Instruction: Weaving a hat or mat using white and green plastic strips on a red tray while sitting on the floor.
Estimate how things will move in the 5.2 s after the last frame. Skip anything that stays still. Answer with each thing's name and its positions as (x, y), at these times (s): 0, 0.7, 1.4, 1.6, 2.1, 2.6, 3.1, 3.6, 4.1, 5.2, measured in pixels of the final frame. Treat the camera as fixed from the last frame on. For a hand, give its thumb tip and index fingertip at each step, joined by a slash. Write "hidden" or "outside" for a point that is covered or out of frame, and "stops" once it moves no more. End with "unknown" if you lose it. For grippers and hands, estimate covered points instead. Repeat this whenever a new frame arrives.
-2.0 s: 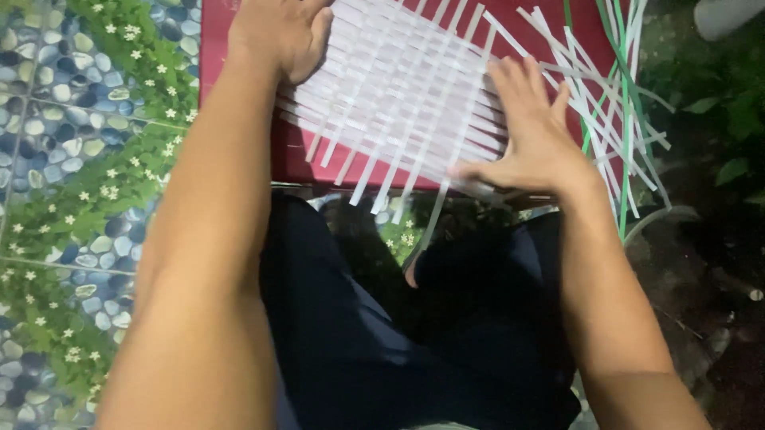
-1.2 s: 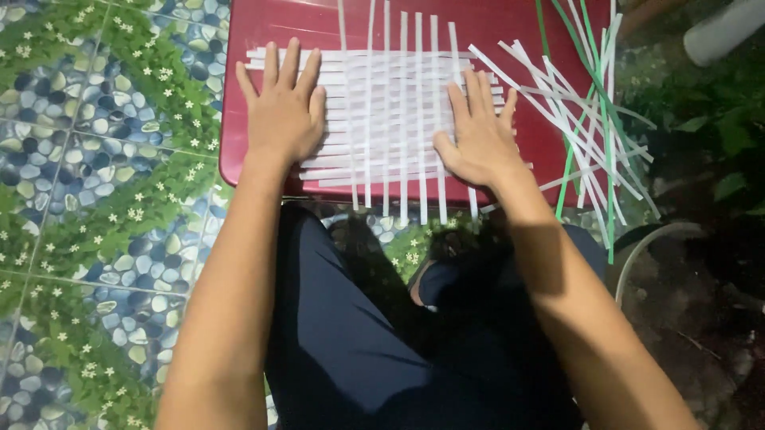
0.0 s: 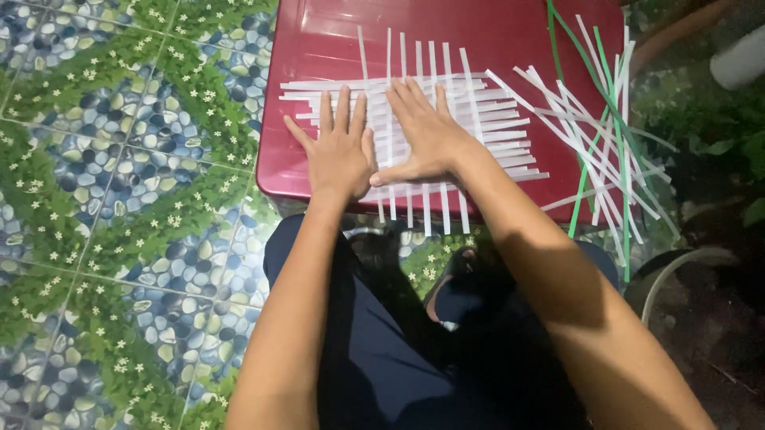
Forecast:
right hand: (370, 185)/(384, 88) (383, 203)/(383, 97) (391, 203)/(383, 101) (392, 198)/(384, 96) (382, 212)/(385, 103) (385, 211)/(382, 98) (390, 208)/(378, 94) (406, 201)/(395, 87) (404, 205)/(397, 93) (398, 211)/(398, 102)

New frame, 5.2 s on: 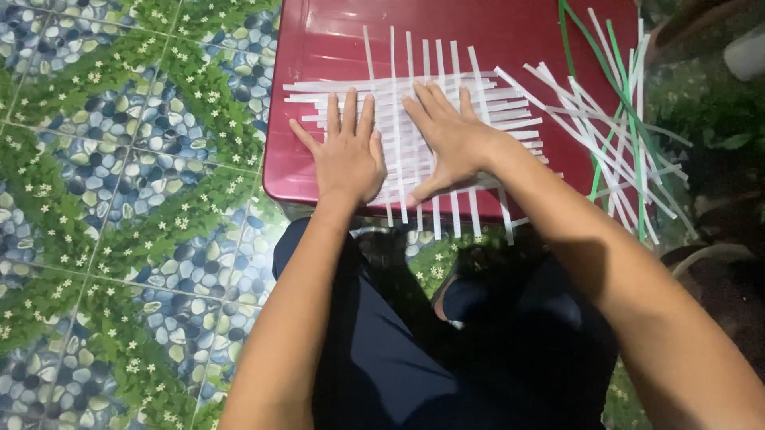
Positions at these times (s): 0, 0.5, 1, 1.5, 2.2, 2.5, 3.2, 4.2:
right hand: (407, 213)/(405, 101) (411, 212)/(407, 107) (392, 198)/(396, 97) (405, 193)/(414, 94) (453, 166)/(474, 118) (438, 164)/(463, 119) (441, 167)/(461, 123) (445, 131)/(458, 98)

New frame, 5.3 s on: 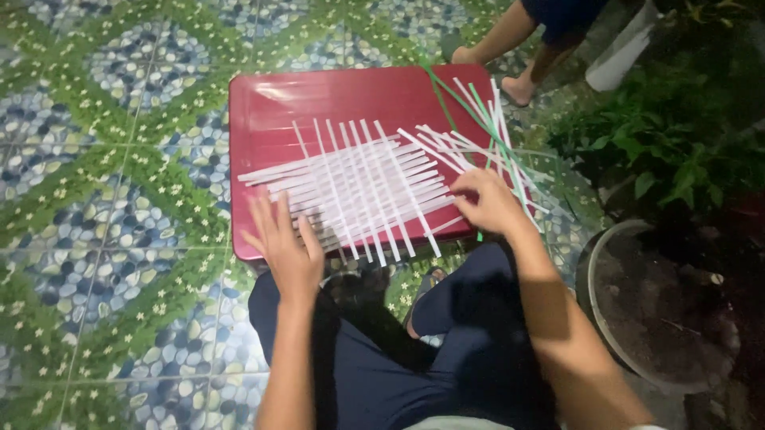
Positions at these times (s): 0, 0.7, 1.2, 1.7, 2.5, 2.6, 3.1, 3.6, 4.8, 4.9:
white plastic strip: (488, 209) (491, 203) (484, 168) (513, 232) (511, 238) (511, 238) (512, 238) (496, 235) (484, 243) (484, 244)
left hand: (304, 218)/(288, 195) (392, 286)/(405, 298) (411, 267)/(415, 272) (380, 257)/(413, 259) (418, 254)/(421, 259) (417, 253)/(422, 258) (418, 248)/(420, 252) (418, 248)/(423, 253) (394, 264)/(409, 271) (386, 267)/(403, 275)
right hand: (457, 198)/(453, 189) (438, 193)/(437, 189) (455, 144)/(452, 138) (454, 234)/(447, 235) (458, 237)/(451, 239) (459, 238)/(452, 240) (458, 238)/(453, 239) (442, 238)/(437, 237) (429, 247)/(422, 246) (429, 249)/(422, 247)

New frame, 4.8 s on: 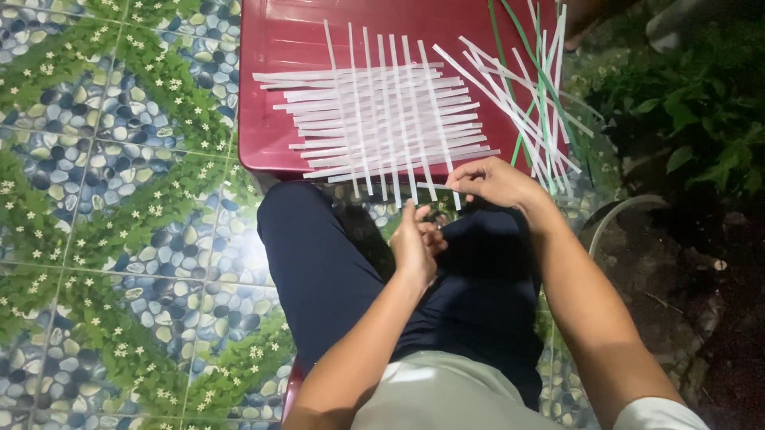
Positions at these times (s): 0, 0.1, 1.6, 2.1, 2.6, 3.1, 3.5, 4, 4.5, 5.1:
white plastic strip: (516, 193) (516, 194) (482, 194) (482, 196) (477, 191) (477, 192) (476, 192) (469, 191) (471, 187) (463, 174)
left hand: (412, 201)/(426, 211) (403, 202)/(418, 214) (385, 210)/(390, 210) (372, 207)/(384, 205) (389, 192)/(398, 202) (375, 192)/(394, 199) (378, 194)/(394, 198) (380, 197)/(394, 199) (355, 202)/(375, 206) (362, 192)/(371, 209)
right hand: (455, 189)/(447, 186) (454, 191)/(446, 187) (443, 199)/(439, 189) (447, 199)/(442, 185) (447, 195)/(440, 181) (446, 195)/(439, 181) (446, 193)/(439, 180) (435, 194)/(432, 183) (433, 190)/(425, 187) (428, 185)/(419, 178)

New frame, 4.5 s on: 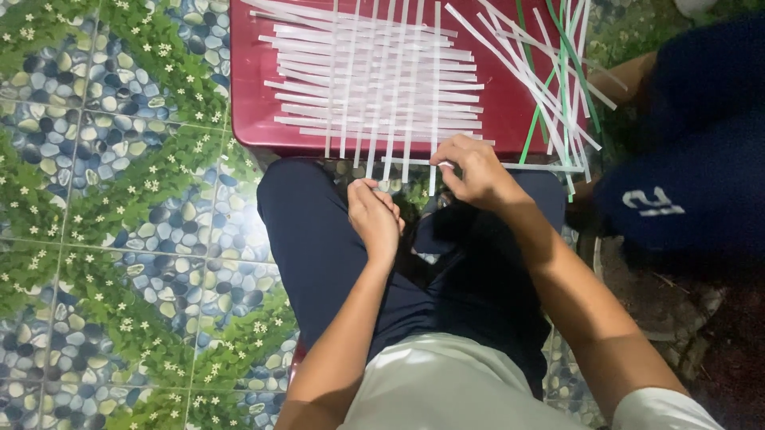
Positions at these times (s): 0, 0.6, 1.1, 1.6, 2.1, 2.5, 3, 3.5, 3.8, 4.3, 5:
white plastic strip: (482, 165) (475, 152) (471, 156) (469, 153) (465, 153) (462, 158) (456, 154) stops
left hand: (357, 181)/(378, 185) (364, 170)/(374, 188) (348, 171)/(381, 185) (353, 156)/(382, 185) (354, 158)/(384, 182) (357, 158)/(386, 182) (340, 162)/(369, 178) (346, 152)/(365, 169) (340, 154)/(361, 169) (349, 152)/(360, 169) (344, 153)/(361, 156)
right hand: (441, 168)/(433, 164) (436, 163)/(427, 155) (433, 162)/(430, 155) (434, 159)/(432, 153) (431, 154)/(433, 148) (425, 154)/(426, 142) (442, 164)/(445, 149) (464, 166)/(464, 151) (466, 157)/(464, 151) (458, 155)/(456, 152) (460, 154)/(459, 151)

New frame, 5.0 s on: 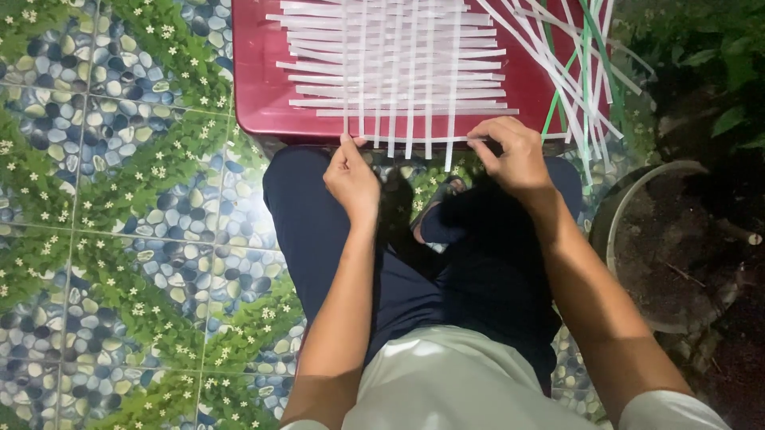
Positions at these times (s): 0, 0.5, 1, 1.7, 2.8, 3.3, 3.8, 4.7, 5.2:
white plastic strip: (466, 139) (465, 136) (468, 131) (472, 130) (464, 140) (462, 148) (461, 150) (452, 148) (442, 137)
right hand: (470, 142)/(470, 139) (469, 140)/(468, 137) (476, 132)/(475, 132) (475, 126)/(473, 133) (465, 143)/(460, 138) (470, 155)/(465, 146) (466, 153)/(468, 147) (457, 150)/(455, 144) (446, 140)/(449, 137)

